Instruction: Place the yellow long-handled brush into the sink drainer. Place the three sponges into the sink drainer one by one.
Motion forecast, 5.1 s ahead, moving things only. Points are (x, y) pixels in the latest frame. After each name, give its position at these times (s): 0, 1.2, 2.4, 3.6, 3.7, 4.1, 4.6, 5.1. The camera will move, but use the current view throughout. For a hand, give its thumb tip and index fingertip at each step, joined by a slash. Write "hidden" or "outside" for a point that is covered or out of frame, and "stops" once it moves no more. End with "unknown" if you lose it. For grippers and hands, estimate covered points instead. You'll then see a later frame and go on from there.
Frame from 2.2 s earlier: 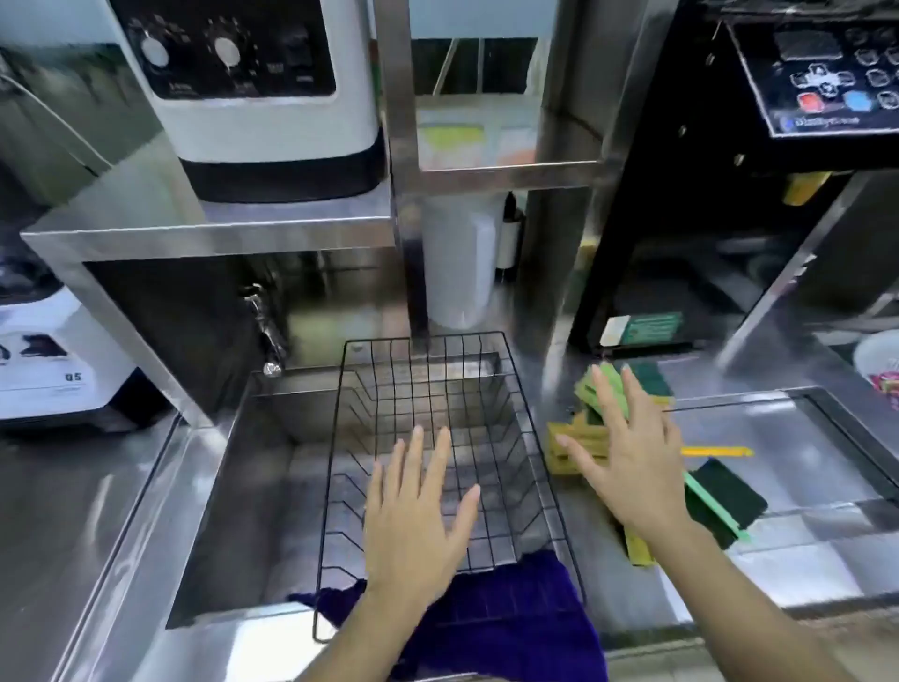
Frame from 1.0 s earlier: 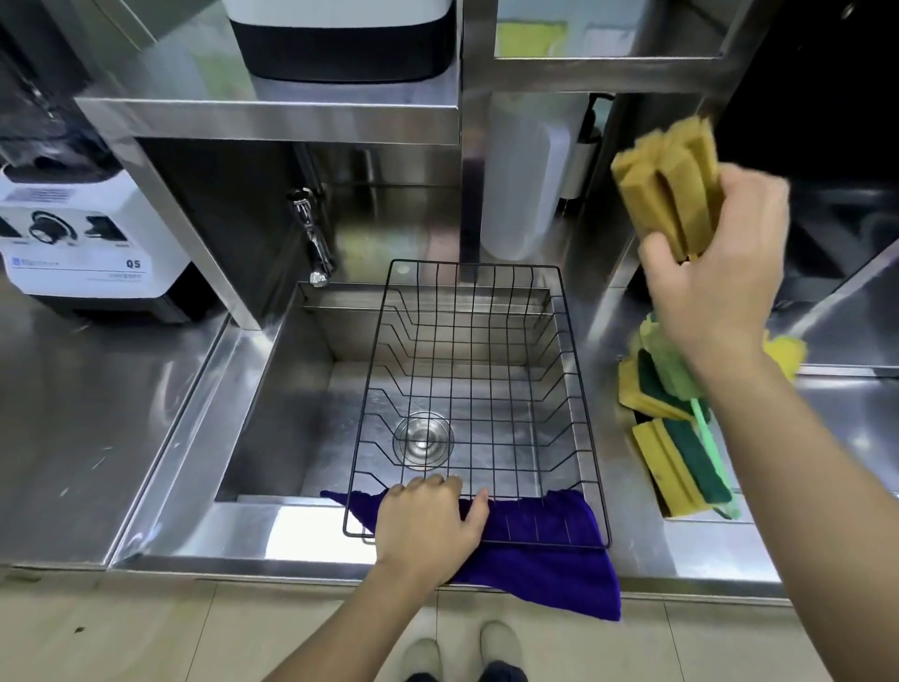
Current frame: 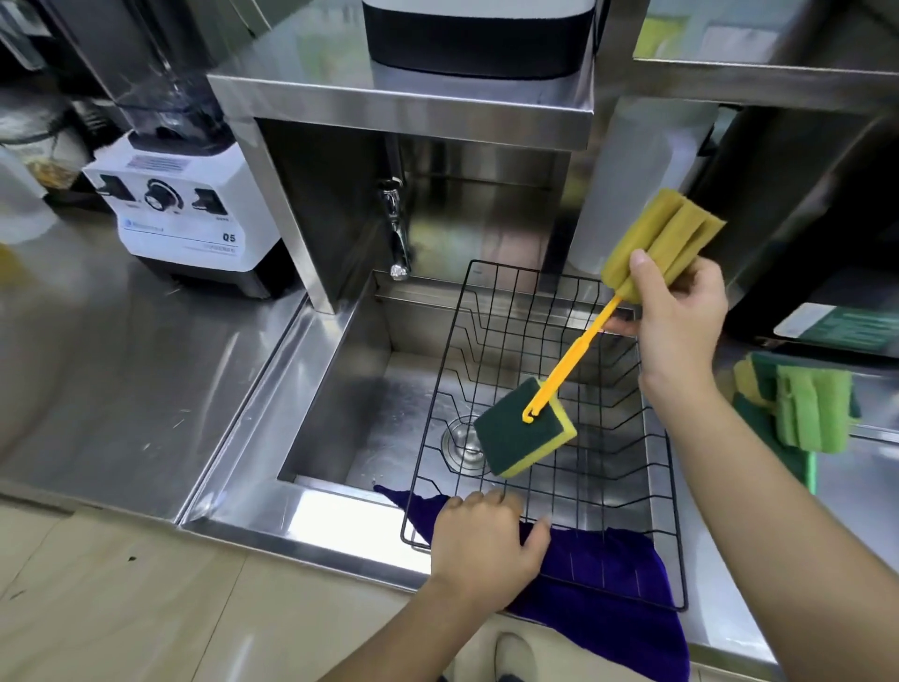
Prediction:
yellow long-handled sponge brush: (615, 302) (613, 327) (674, 325) (480, 396) (480, 398) stops
dark green and yellow sponge: (524, 427) (532, 460) (603, 503) (573, 496) stops
green and yellow sponge: (760, 514) (760, 514) (760, 514) (760, 514) (760, 514) (760, 514) (760, 514) (767, 535)
left hand: (549, 518)/(510, 539) (548, 483)/(512, 417) (582, 527)/(605, 444) (561, 553)/(524, 538) (561, 552)/(523, 539) (608, 589)/(555, 553) (657, 601)/(600, 559) (655, 598)/(597, 560)
right hand: (640, 251)/(657, 253) (648, 282)/(646, 291) (721, 277)/(714, 292) (481, 364)/(487, 370) (479, 368)/(491, 371) (507, 367)/(526, 354) (738, 402)/(743, 401) (734, 508)/(776, 497)

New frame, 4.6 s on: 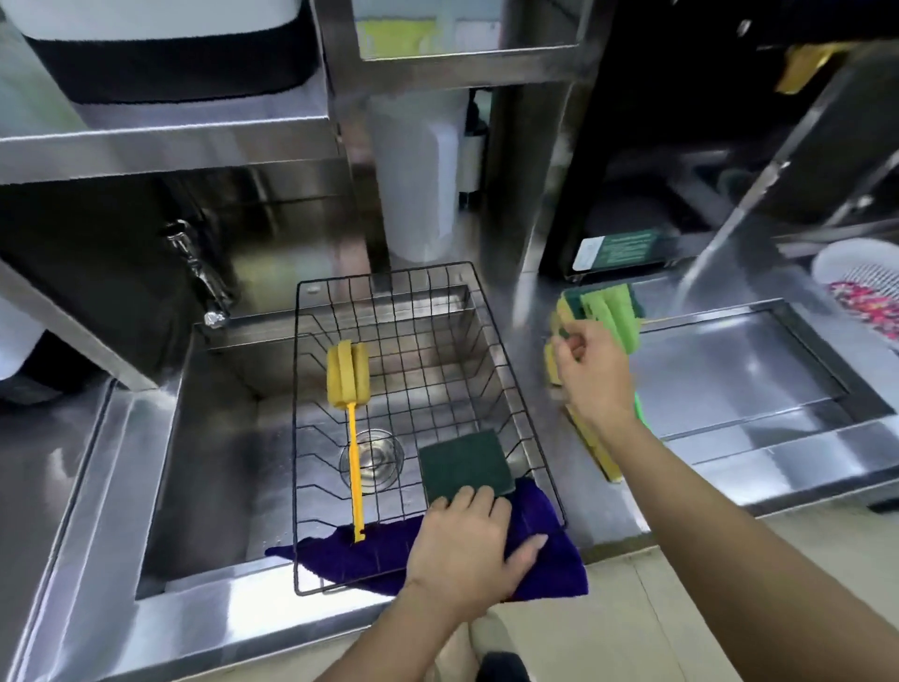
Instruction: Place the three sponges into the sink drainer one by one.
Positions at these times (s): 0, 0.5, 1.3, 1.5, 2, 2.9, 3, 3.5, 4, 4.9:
green and yellow sponge: (594, 443) (605, 435) (415, 385) (426, 398) (434, 414) (446, 420) stops
green and yellow sponge: (556, 363) (556, 363) (556, 363) (556, 363) (556, 363) (556, 363) (556, 363) (568, 359) (576, 343) (429, 353)
left hand: (543, 530)/(497, 516) (542, 528)/(494, 518) (500, 527)/(446, 529) (501, 539)/(449, 528) (502, 536)/(448, 532) (516, 528)/(470, 517) (530, 522)/(486, 518) (560, 516)/(510, 512) (555, 518)/(506, 513) (522, 533)/(487, 509)
right hand: (555, 336)/(561, 333) (585, 423)/(612, 400) (422, 414)/(396, 342) (433, 425)/(398, 371) (445, 433)/(406, 389) (434, 429)/(419, 388) (453, 398)/(438, 358) (575, 388)/(573, 331) (561, 357)/(593, 320) (430, 384)/(415, 326)

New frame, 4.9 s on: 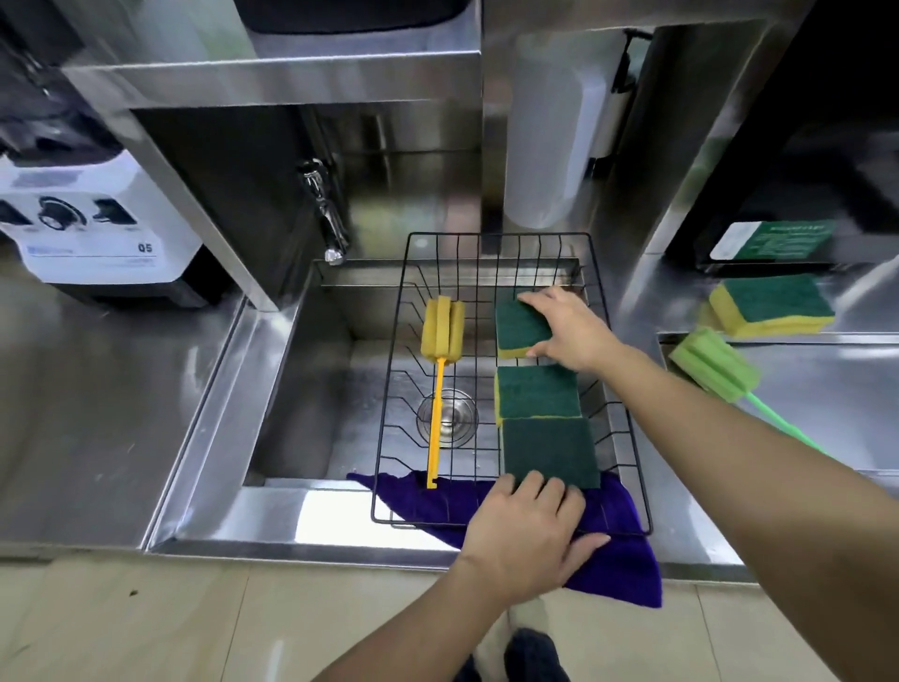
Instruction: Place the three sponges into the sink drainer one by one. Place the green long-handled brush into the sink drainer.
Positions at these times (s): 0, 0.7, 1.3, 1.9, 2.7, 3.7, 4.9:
green long-handled sponge brush: (756, 401) (756, 401) (756, 401) (756, 401) hidden hidden (786, 358)
green and yellow sponge: (528, 323) (536, 341) stops
green and yellow sponge: (771, 305) (771, 305) (788, 300) (755, 287) (537, 282) (530, 296) (538, 299)
left hand: (598, 526)/(562, 493) (615, 528)/(572, 496) (663, 510)/(608, 502) (661, 506)/(603, 502) (625, 506)/(561, 500) (609, 505)/(564, 484) (613, 525)/(570, 505)
right hand: (524, 355)/(519, 293) (548, 319)/(546, 292) (739, 312)/(749, 269) (734, 297)/(732, 243) (523, 306)/(515, 241) (526, 311)/(519, 275) (777, 355)/(769, 366)

